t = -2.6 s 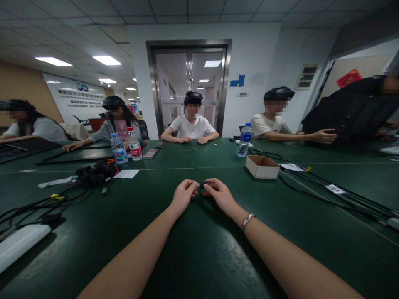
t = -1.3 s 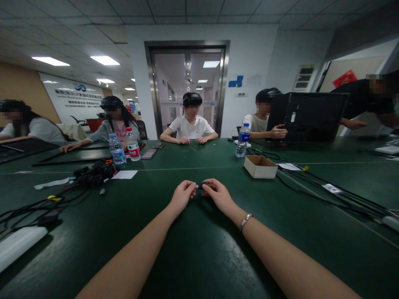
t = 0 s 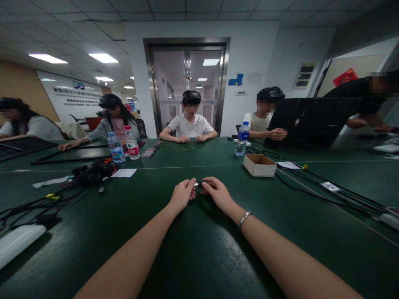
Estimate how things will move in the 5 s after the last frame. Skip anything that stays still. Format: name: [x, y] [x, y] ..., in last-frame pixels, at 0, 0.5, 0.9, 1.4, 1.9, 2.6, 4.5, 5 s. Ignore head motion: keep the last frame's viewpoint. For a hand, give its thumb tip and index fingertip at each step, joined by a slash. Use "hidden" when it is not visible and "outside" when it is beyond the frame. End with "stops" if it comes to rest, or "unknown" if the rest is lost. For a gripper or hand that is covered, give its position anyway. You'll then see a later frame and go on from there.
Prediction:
black cylindrical connector: [202, 184] [202, 185] [202, 185] [201, 185] [202, 186] [203, 194] hidden hidden
small silver metal sleeve: [196, 184] [196, 185] [197, 185] [196, 185] [196, 185] [199, 193] hidden hidden
small silver metal sleeve: [101, 190] [101, 190] [101, 190] [101, 190] [101, 190] [101, 190] hidden [71, 209]
left hand: [196, 179]/[194, 189] [196, 181]/[195, 185] [196, 182]/[196, 188] [198, 184]/[196, 190] [197, 184]/[195, 187] [200, 187]/[201, 198] unknown
right hand: [202, 183]/[203, 182] [202, 184]/[203, 182] [202, 184]/[203, 182] [202, 184]/[202, 182] [202, 183]/[202, 182] [199, 196]/[198, 195] unknown

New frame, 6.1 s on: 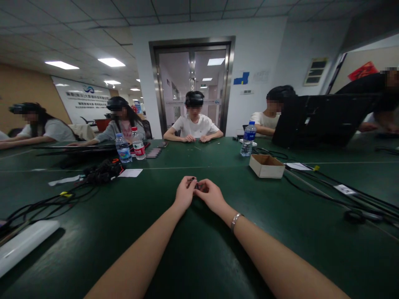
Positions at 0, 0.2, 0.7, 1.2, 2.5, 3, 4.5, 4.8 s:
right hand: [194, 191]/[196, 187] [198, 192]/[200, 186] [200, 193]/[200, 187] [201, 190]/[200, 185] [200, 187]/[199, 185] stops

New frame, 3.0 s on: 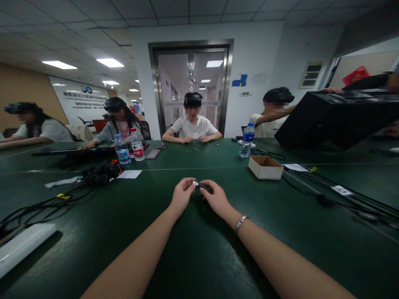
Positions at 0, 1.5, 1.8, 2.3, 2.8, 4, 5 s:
left hand: [198, 184]/[196, 180] [198, 185]/[197, 181] [197, 182]/[192, 177] [198, 186]/[197, 179] [198, 184]/[197, 183] [192, 178]/[191, 194] [195, 185]/[195, 183]

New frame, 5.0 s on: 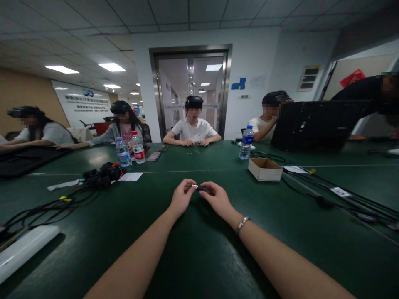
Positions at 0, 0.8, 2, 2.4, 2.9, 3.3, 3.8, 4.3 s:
right hand: [201, 192]/[201, 187] [202, 191]/[201, 187] [203, 186]/[202, 187] stops

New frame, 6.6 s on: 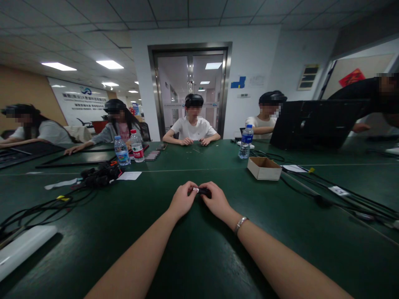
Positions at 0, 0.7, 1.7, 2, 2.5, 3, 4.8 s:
black cylindrical connector: [204, 192] [202, 193] [204, 191] [204, 191] [204, 191] [205, 190] [312, 200]
left hand: [197, 190]/[198, 189] [195, 185]/[194, 197] [195, 186]/[195, 193] [196, 187]/[196, 192] [196, 188]/[199, 188] [194, 189]/[199, 187] unknown
right hand: [204, 195]/[199, 190] [202, 197]/[197, 192] [202, 195]/[198, 189] [203, 195]/[199, 189] [202, 194]/[198, 188] [201, 193]/[197, 187] [309, 203]/[306, 194]

